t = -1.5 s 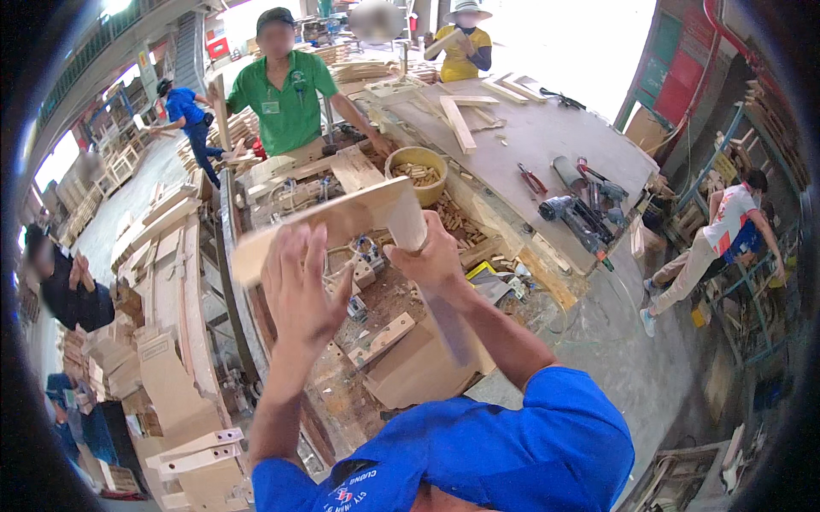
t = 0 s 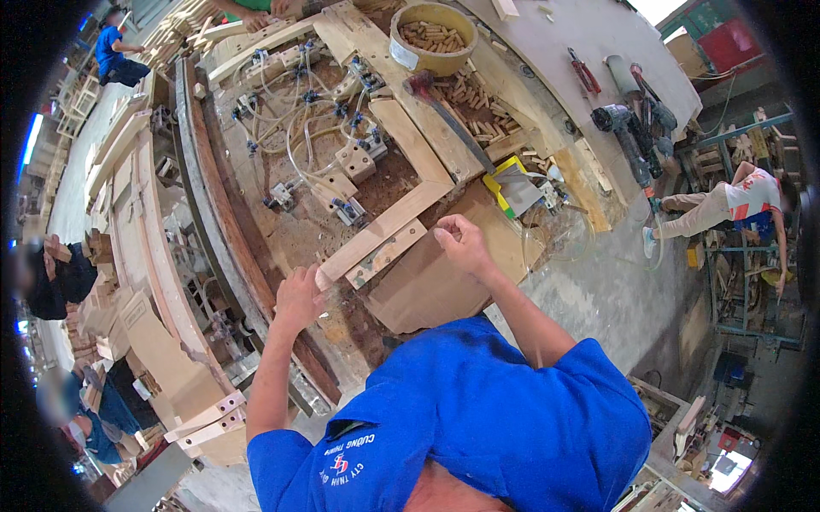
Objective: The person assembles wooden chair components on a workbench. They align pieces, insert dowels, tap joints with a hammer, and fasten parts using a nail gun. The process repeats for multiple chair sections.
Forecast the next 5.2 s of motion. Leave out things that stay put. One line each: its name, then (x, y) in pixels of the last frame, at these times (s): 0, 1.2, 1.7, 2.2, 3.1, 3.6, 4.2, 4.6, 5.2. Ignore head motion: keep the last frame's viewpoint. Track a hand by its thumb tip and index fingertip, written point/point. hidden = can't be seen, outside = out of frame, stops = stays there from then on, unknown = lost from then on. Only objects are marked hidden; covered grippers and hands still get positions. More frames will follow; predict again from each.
red-headed hammer: (446, 118) (446, 118) (446, 118) (446, 118) (446, 118) (446, 118) (446, 118) (440, 115) (465, 113)
left hand: (323, 295)/(316, 266) (287, 209)/(268, 195) (296, 213)/(281, 195) (344, 307)/(336, 299) (429, 286)/(417, 277) (431, 277)/(419, 268) (426, 279)/(415, 269) (402, 280)/(391, 272) (364, 277)/(336, 267)
right hand: (436, 231)/(439, 224) (414, 159)/(441, 103) (415, 160)/(443, 103) (524, 223)/(530, 218) (557, 198)/(559, 202) (553, 198)/(556, 204) (542, 204)/(547, 204) (451, 137)/(458, 124) (481, 137)/(479, 152)

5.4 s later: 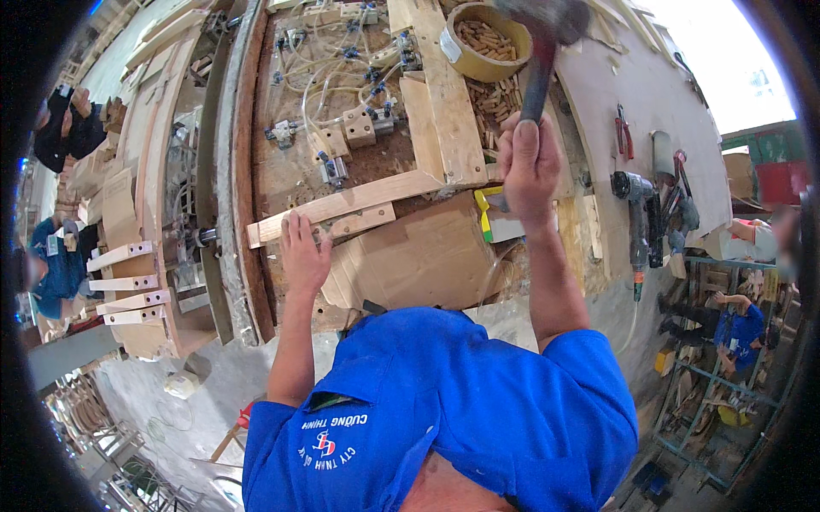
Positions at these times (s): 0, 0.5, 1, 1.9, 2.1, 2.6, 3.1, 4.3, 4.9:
red-headed hammer: (536, 83) (458, 168) (455, 92) (470, 128) stops
gray pneumatic nail gun: (638, 207) (638, 207) (638, 207) (638, 207) (638, 203) (660, 211) (480, 184) (475, 183) (619, 192)
right hand: (520, 122)/(506, 131) (448, 201)/(452, 206) (447, 122)/(450, 132) (560, 144)/(573, 130) (637, 205)/(660, 198) (651, 209)/(660, 205) (473, 169)/(468, 181) (458, 173)/(463, 189) (616, 181)/(616, 197)

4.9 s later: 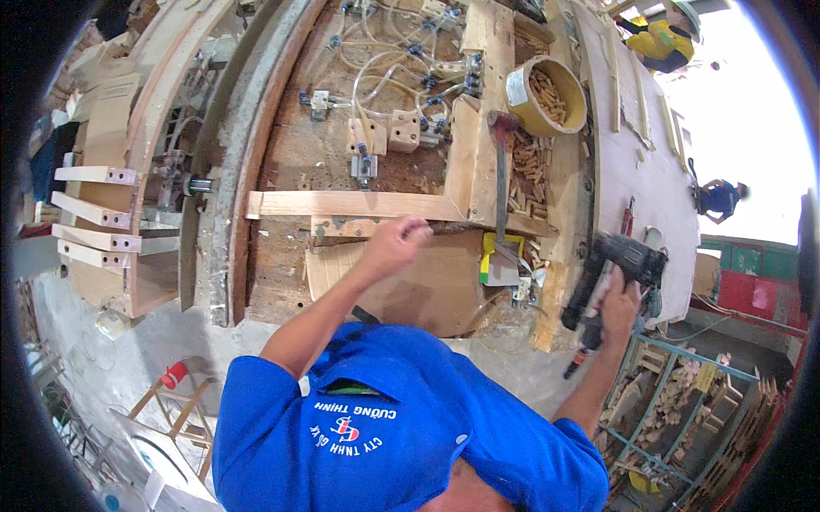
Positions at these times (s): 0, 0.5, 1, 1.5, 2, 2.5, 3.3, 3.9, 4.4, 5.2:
L-shaped wooden chair assembly: (423, 206) (423, 206) (423, 206) (422, 205) (424, 201) (570, 122) (648, 95) (630, 98) stops
long mitered wooden piece: hidden hidden hidden hidden hidden hidden hidden hidden (86, 242) (181, 269)
short mitered wooden piece: hidden hidden hidden hidden hidden hidden hidden hidden (89, 271) (187, 286)
left hand: (428, 233)/(423, 223) (324, 94)/(315, 96) (320, 135)/(311, 143) (334, 182)/(320, 186) (323, 169)/(307, 178) (488, 182)/(487, 199) (347, 168)/(348, 175) (299, 219)/(303, 220) (211, 259)/(207, 248) (171, 286)/(167, 256)
right hand: (617, 266)/(610, 278) (624, 284)/(642, 273) (516, 320)/(527, 305) (503, 305)/(524, 289) (500, 298)/(515, 285) (440, 239)/(464, 205) (612, 121)/(626, 131) (604, 146)/(611, 148) (497, 259)/(498, 248) (465, 308)/(470, 298)

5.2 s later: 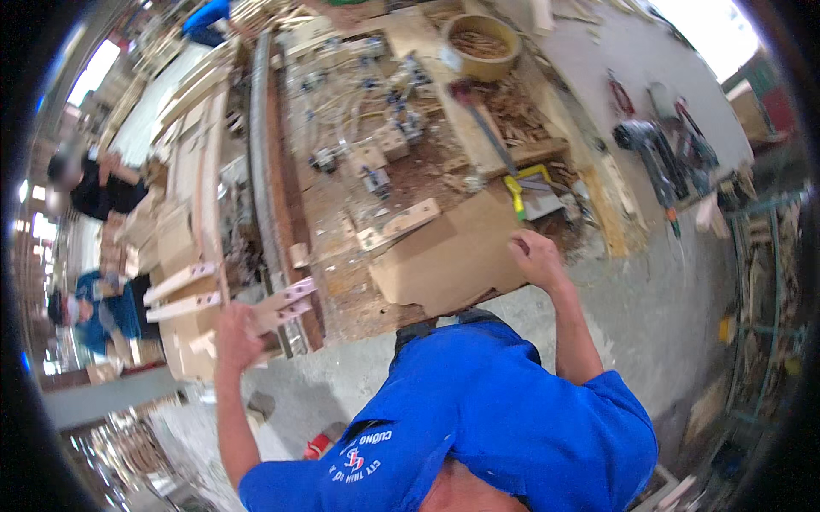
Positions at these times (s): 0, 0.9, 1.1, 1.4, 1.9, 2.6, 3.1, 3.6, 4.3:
long mitered wooden piece: (263, 308) (414, 254) (416, 253) (419, 251) (413, 255) (414, 253) (411, 250) (410, 252) (417, 256)
short mitered wooden piece: (272, 321) (426, 266) stops
small wooden dowel: hidden hidden (518, 121) (485, 228) (475, 228) stops
small wooden dowel: hidden hidden hidden hidden hidden hidden hidden (477, 62) (478, 236)
left hand: (263, 334)/(252, 310) (425, 281)/(419, 253) (425, 280)/(421, 250) (428, 274)/(422, 247) (429, 272)/(422, 250) (427, 277)/(422, 253) (426, 284)/(422, 255) (420, 282)/(419, 256) (428, 272)/(420, 246)
right hand: (511, 245)/(513, 236) (502, 135)/(504, 130) (508, 128)/(508, 121) (489, 225)/(489, 226) (477, 230)/(480, 231) (473, 234)/(480, 239) (485, 48)/(480, 43) (485, 68)/(484, 63) (484, 235)/(485, 235)

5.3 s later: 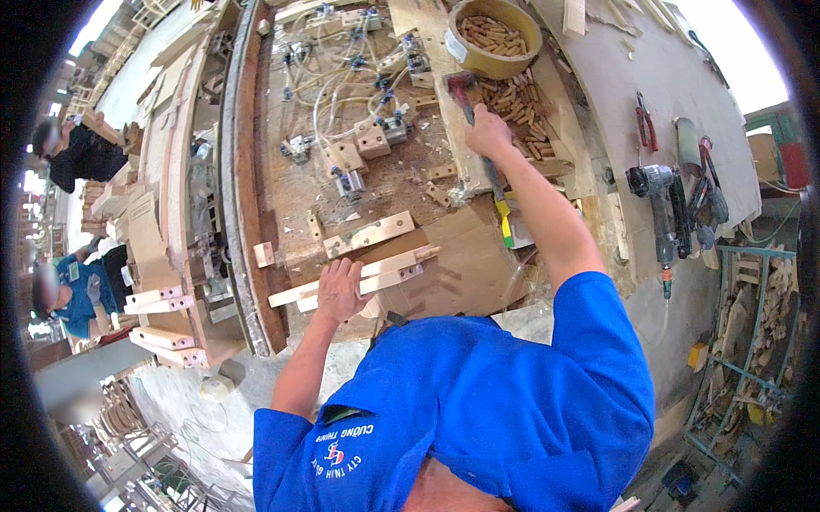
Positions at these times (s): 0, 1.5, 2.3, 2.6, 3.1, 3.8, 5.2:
red-headed hammer: (474, 125) (511, 269) (493, 259) (493, 259) (493, 259) (493, 259) (469, 279)
right hand: (464, 125)/(475, 119) (506, 270)/(518, 257) (447, 253)/(448, 243) (449, 254)/(451, 247) (440, 253)/(440, 245) (431, 252)/(435, 252) (459, 279)/(466, 272)

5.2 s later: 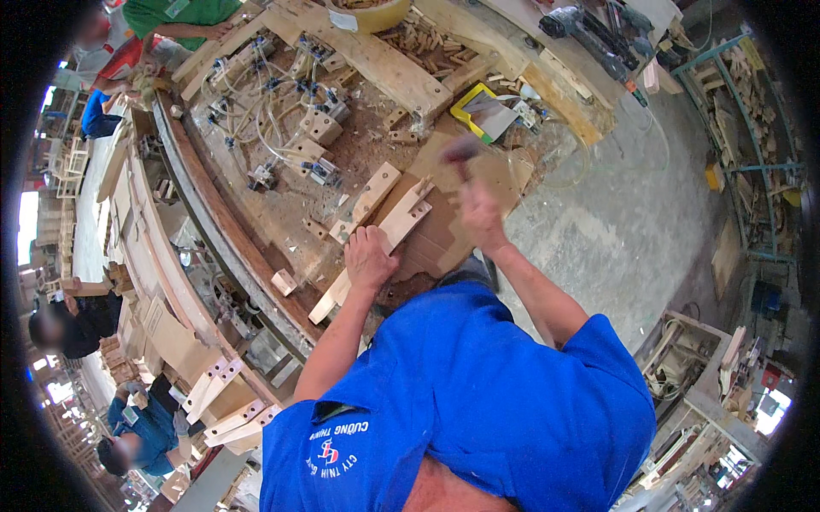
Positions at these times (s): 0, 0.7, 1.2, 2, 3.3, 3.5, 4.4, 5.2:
red-headed hammer: (469, 187) (466, 183) (477, 171) (462, 182) (412, 75) (412, 75) hidden hidden
long mitered wooden piece: (374, 246) (372, 248) (372, 248) (367, 252) (350, 130) (344, 135) (306, 158) (310, 171)
short mitered wooden piece: (391, 241) (389, 243) (389, 242) (391, 244) (377, 121) (372, 124) (379, 63) (374, 82)
small wooden dowel: (427, 189) (427, 189) (427, 189) (427, 189) hidden hidden (332, 95) (330, 108)
small wooden dowel: (423, 183) (423, 183) (423, 183) (423, 183) hidden hidden (304, 77) (306, 89)
left hand: (397, 250)/(376, 234) (394, 252)/(374, 236) (391, 251)/(374, 234) (394, 249)/(377, 231) (399, 173)/(353, 149) (383, 177)/(351, 144) (353, 139)/(284, 108) (346, 178)/(266, 132)
right hand: (459, 188)/(462, 182) (463, 180)/(457, 190) (471, 161)/(463, 175) (450, 183)/(457, 189) (368, 175)/(361, 139) (374, 170)/(363, 138) (394, 103)/(374, 40) (418, 112)/(387, 52)

